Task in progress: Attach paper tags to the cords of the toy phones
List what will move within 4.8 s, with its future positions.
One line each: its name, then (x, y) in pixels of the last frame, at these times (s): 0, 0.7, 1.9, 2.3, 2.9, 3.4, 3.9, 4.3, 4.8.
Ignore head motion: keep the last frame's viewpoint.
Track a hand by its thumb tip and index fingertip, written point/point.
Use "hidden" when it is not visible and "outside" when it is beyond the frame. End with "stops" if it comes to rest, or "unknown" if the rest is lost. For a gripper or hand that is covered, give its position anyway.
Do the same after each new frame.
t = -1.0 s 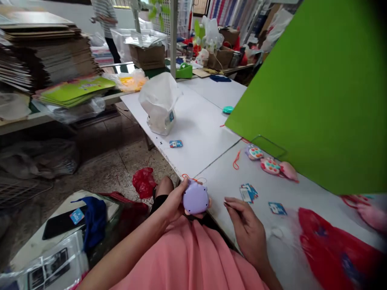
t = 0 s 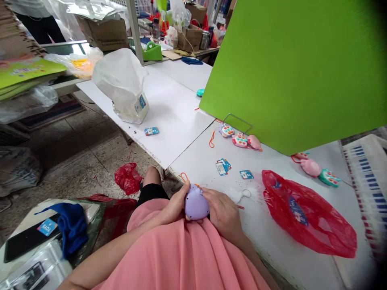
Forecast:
purple toy phone with orange cord: (196, 205) (196, 195) (194, 185) stops
left hand: (191, 180)/(203, 190) (191, 174)/(202, 181) (198, 194)/(197, 181) stops
right hand: (211, 200)/(201, 195) (210, 191)/(200, 189) (211, 188)/(203, 185) (210, 190)/(201, 186) (207, 190)/(200, 187) (207, 190)/(200, 188) (208, 189)/(200, 187) (208, 188)/(200, 188) (208, 186)/(200, 184)

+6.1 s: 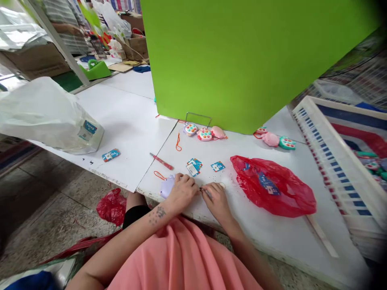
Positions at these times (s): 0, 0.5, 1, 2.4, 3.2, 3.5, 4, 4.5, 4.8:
purple toy phone with orange cord: (169, 187) (172, 181) (167, 187) (162, 196) stops
blue paper tag: hidden hidden hidden (191, 170) (196, 170) (195, 169) (180, 171) (172, 181) (173, 182)
left hand: (200, 191)/(197, 190) (186, 188)/(182, 194) (182, 197)/(178, 181) (154, 153)/(155, 151) (194, 172)/(198, 166) (194, 173)/(197, 166) (184, 168)/(186, 167) (180, 187)/(180, 180) (181, 189)/(185, 183)
right hand: (203, 190)/(201, 190) (201, 194)/(199, 179) (202, 180)/(196, 176) (203, 185)/(201, 183) (204, 191)/(200, 190) (203, 191)/(199, 190) (200, 183)/(199, 183) (184, 185)/(182, 186) (181, 184)/(178, 187)

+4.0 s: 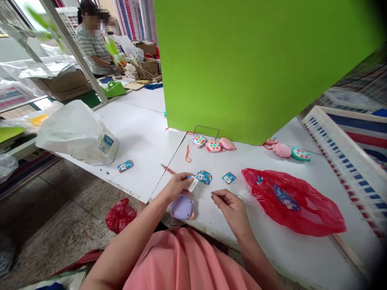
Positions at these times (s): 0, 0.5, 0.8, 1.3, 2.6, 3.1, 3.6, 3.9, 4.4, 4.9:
purple toy phone with orange cord: (183, 207) (183, 207) (183, 207) (183, 207) (183, 207) (183, 209) (182, 211) (185, 215) (178, 201) (179, 213)
blue paper tag: (193, 183) (187, 193) (187, 194) (189, 193) (192, 204) (201, 195) (197, 194) (196, 196) (193, 199) (191, 203)
left hand: (196, 179)/(197, 179) (194, 199)/(193, 192) (195, 201)/(198, 195) (192, 199)/(200, 194) (187, 212)/(185, 220) (188, 193)/(189, 194) (192, 191)/(193, 192) (198, 202)/(202, 201) (206, 210)/(209, 213) (188, 196)/(186, 194)
right hand: (213, 196)/(212, 195) (198, 197)/(196, 198) (194, 196)/(191, 199) (195, 194)/(194, 199) (193, 215)/(190, 217) (202, 195)/(201, 198) (194, 195)/(191, 191) (193, 194)/(194, 196) (195, 196)/(194, 196) (193, 194)/(189, 195)

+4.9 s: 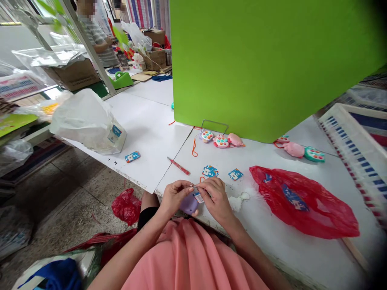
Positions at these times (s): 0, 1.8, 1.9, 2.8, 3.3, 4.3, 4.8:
left hand: (195, 189)/(192, 187) (206, 202)/(210, 203) (209, 204)/(213, 204) (183, 175)/(185, 178) (200, 186)/(199, 190) (218, 175)/(222, 167) (208, 179)/(208, 177)

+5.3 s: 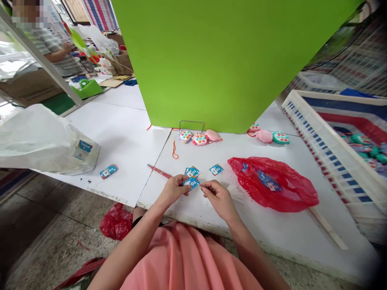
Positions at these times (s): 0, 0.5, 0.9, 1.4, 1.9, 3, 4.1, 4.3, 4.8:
purple toy phone with colorful buttons: (185, 136) (185, 136) (185, 136) (185, 136) (185, 136) (185, 136) (198, 184) (196, 186) (194, 187)
blue paper tag: (192, 184) (187, 185) (187, 185) (190, 183) (191, 189) (209, 201) (204, 195) (202, 198) (194, 198)
left hand: (192, 187)/(193, 181) (190, 188)/(190, 182) (190, 189)/(190, 183) (190, 188)/(192, 183) (189, 190)/(187, 191) (199, 172)/(200, 172) (190, 174)/(191, 177) (188, 179)/(190, 182) (187, 186)/(192, 183)
right hand: (204, 188)/(201, 186) (196, 189)/(194, 188) (195, 190)/(193, 189) (193, 188)/(194, 184) (191, 188)/(192, 180) (203, 190)/(203, 193) (203, 183)/(202, 183) (199, 186)/(199, 187) (192, 187)/(189, 183)

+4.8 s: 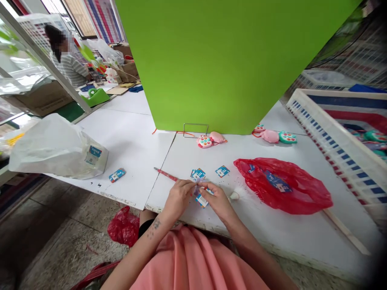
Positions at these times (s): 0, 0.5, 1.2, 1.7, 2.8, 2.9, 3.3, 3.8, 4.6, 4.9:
purple toy phone with colorful buttons: (201, 189) (200, 199) (199, 197) (205, 191) (207, 187) (207, 187) (206, 188) (201, 190) hidden hidden
blue paper tag: (202, 200) (205, 203) (198, 202) (194, 201) hidden hidden hidden (192, 207) hidden hidden
left hand: (194, 188)/(199, 185) (200, 200)/(207, 194) (197, 204)/(204, 203) (185, 186)/(186, 183) (191, 194)/(190, 192) (191, 195)/(190, 193) (192, 196)/(191, 195) (192, 198)/(191, 198) (196, 202)/(199, 201) (198, 203)/(201, 202)
right hand: (200, 188)/(197, 185) (197, 188)/(194, 187) (197, 188)/(193, 184) (196, 196)/(189, 190) (195, 194)/(194, 192) (195, 194)/(195, 191) (195, 195)/(197, 192) (194, 195)/(202, 196) unknown

